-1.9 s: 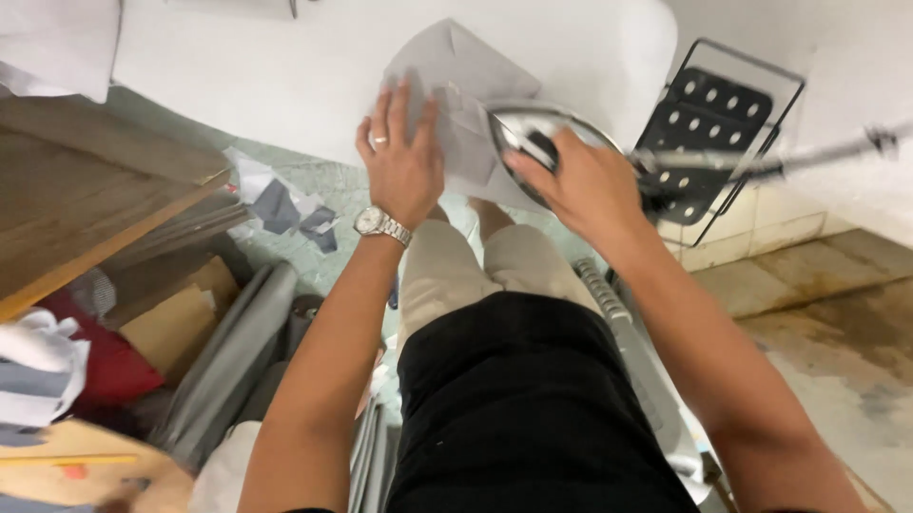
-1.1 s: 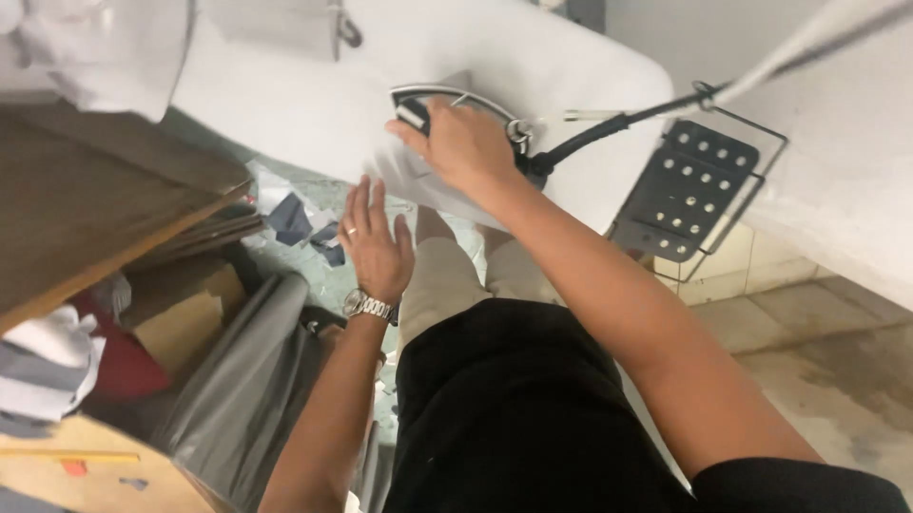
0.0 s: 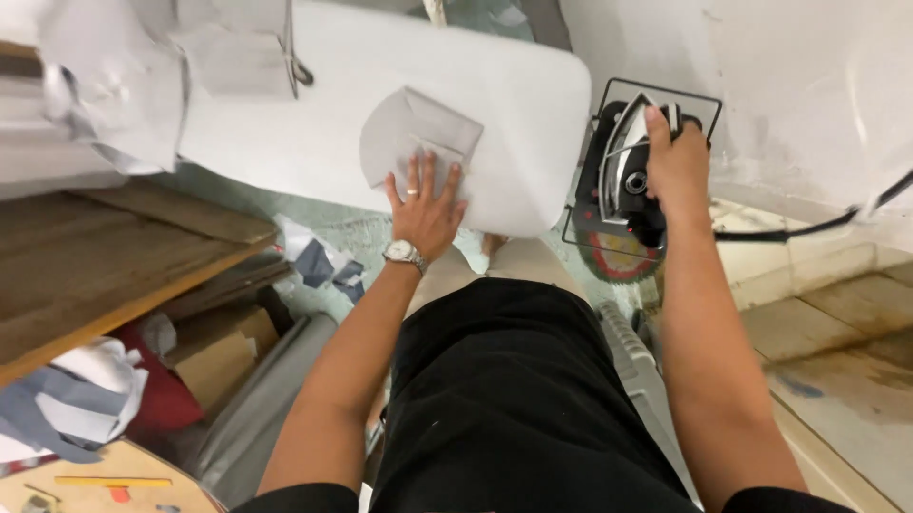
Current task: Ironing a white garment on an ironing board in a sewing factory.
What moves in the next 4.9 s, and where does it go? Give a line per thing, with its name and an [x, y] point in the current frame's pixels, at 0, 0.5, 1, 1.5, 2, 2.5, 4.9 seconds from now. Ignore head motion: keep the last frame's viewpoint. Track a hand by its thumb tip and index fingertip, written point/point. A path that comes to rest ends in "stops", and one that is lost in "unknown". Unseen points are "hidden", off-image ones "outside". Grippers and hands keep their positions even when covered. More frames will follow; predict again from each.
steam iron: [638, 168] [634, 168] [606, 168] stops
small light grey fabric piece: [419, 140] [429, 154] [388, 164] [157, 179] [223, 138] [81, 227] hidden
black thread snips: [297, 67] [297, 67] [297, 67] [283, 44] [248, 47] [216, 56] hidden
light grey garment: [135, 78] [135, 78] [135, 78] [135, 78] [135, 78] [14, 39] outside
left hand: [464, 203]/[457, 166] [437, 140]/[448, 106] [362, 172]/[357, 160] [139, 202]/[130, 190] [219, 174]/[214, 162] [47, 253]/[42, 245] unknown
right hand: [647, 107]/[663, 134] [617, 152]/[637, 137] [396, 66]/[404, 48] [258, 48]/[269, 33] [225, 44]/[252, 52] [187, 64]/[201, 54] [301, 112]/[302, 87]

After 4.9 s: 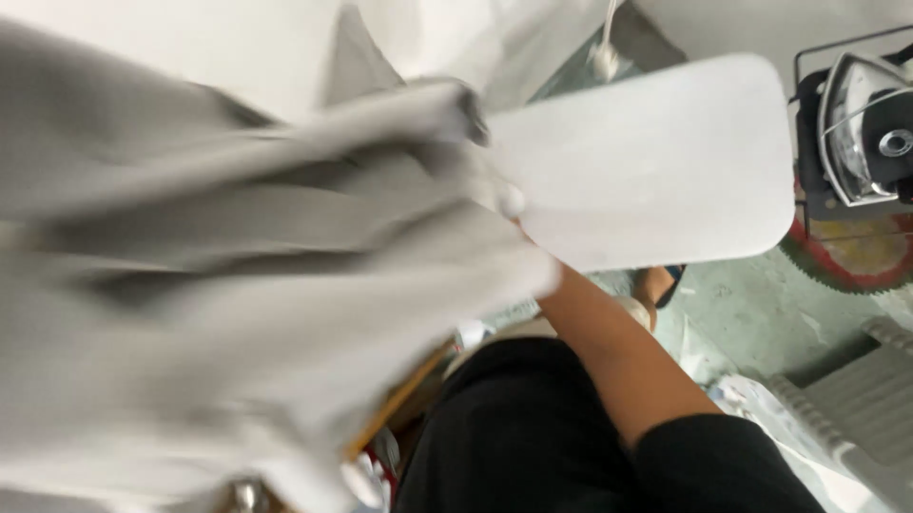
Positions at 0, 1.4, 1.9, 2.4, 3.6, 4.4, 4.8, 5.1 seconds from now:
light grey garment: [257, 271] [539, 193] [544, 180] [502, 112] [567, 155] [530, 173] [538, 180] [538, 180]
right hand: [500, 206]/[497, 186] [623, 191]/[624, 185] [676, 276]/[662, 214] [875, 132]/[807, 81] [720, 36]/outside [625, 190]/[625, 131] [626, 244]/[624, 218] [636, 226]/[633, 205]

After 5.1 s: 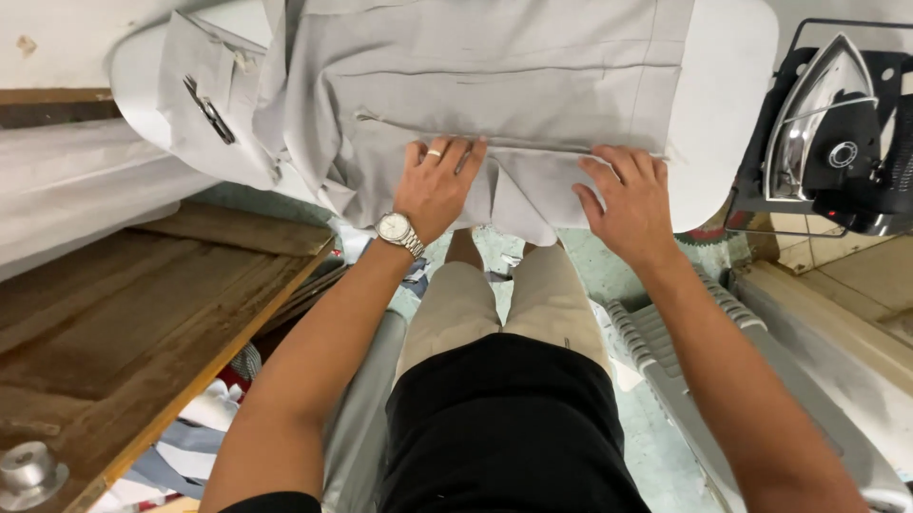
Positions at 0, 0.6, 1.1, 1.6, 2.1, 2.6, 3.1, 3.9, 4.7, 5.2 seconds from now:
steam iron: [832, 135] [832, 135] [832, 135] [834, 137] [773, 180] [692, 170] [700, 187] [697, 176] [654, 159] [685, 179]
light grey garment: [478, 107] [489, 126] [497, 129] [518, 169] stops
left hand: [466, 161]/[480, 144] [474, 184]/[484, 156] [555, 185]/[562, 159] [641, 200]/[639, 157] [624, 190]/[606, 152] [584, 184]/[560, 149] [589, 190]/[586, 155] [598, 191]/[584, 151] [524, 184]/[503, 143] [536, 155]/[543, 155]
right hand: [575, 186]/[579, 163] [583, 208]/[598, 196] [653, 180]/[664, 164] [896, 82]/outside [764, 190]/[797, 169] [653, 199]/[692, 170] [662, 219]/[707, 191] [658, 205]/[709, 183] [608, 184]/[662, 166] [643, 197]/[697, 185]

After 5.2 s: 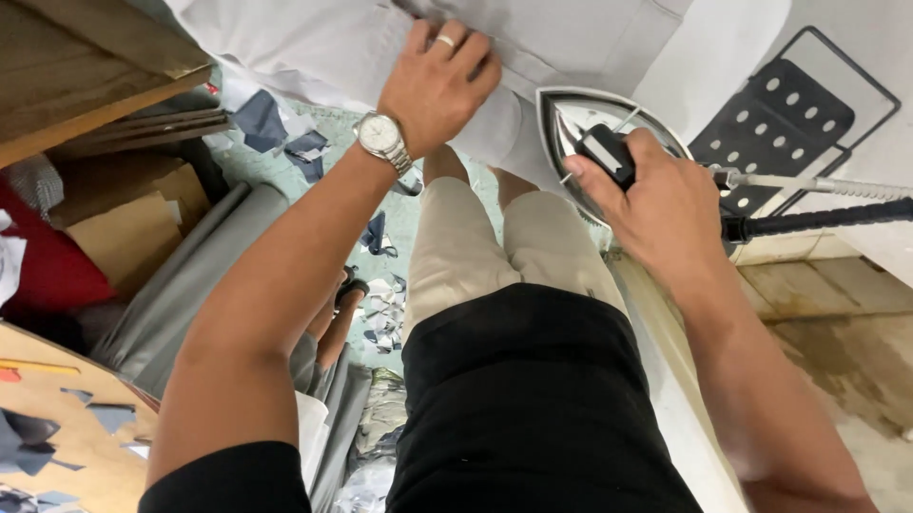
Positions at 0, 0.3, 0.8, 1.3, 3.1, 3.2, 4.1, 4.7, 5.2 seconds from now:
steam iron: [616, 157] [583, 129] [567, 114] [527, 88] [470, 60] [489, 75] [455, 61] [422, 43] outside
left hand: [477, 56]/[485, 59] [487, 77]/[491, 61] [442, 56]/[444, 24] [409, 58]/[407, 7] unknown
right hand: [571, 160]/[625, 168] [525, 139]/[587, 138] [509, 123]/[575, 126] [463, 94]/[534, 99] [403, 81]/[476, 85] [428, 96]/[497, 105] [381, 77]/[459, 85] [343, 56]/[424, 67] outside/[373, 11]

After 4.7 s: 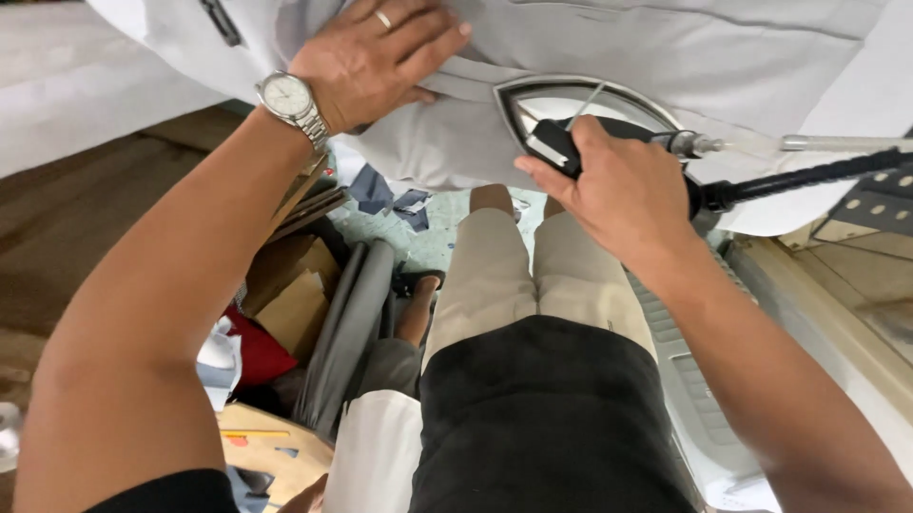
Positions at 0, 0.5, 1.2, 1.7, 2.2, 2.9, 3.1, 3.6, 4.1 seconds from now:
steam iron: [592, 140] [545, 112] [489, 87] [614, 153] [607, 127] [537, 108] [525, 106] [472, 74] [728, 174]
right hand: [522, 169]/[591, 157] [470, 141]/[541, 122] [409, 115]/[484, 102] [547, 181]/[606, 170] [536, 163]/[603, 137] [459, 138]/[533, 123] [454, 136]/[529, 121] [381, 110]/[459, 89] [683, 206]/[738, 183]

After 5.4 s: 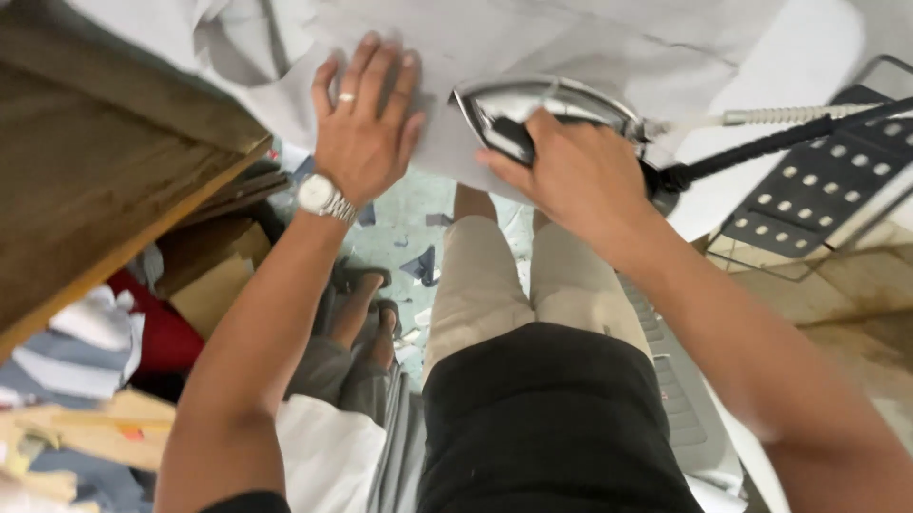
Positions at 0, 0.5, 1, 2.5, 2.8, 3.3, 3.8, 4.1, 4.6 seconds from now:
steam iron: [549, 131] [623, 147] [762, 202] [516, 118] [531, 122] [465, 99] [397, 45] [490, 102] [564, 111]
left hand: [423, 111]/[410, 56] [488, 110]/[486, 37] [550, 171]/[549, 119] [342, 32]/[339, 41] [361, 87]/outside [310, 61]/outside [276, 12]/outside [248, 35]/outside [397, 59]/[393, 20]
right hand: [483, 160]/[544, 137] [558, 177]/[618, 159] [704, 226]/[750, 229] [446, 141]/[515, 137] [466, 143]/[528, 151] [392, 120]/[467, 118] [309, 61]/[388, 48] [412, 126]/[480, 113] [512, 149]/[571, 120]

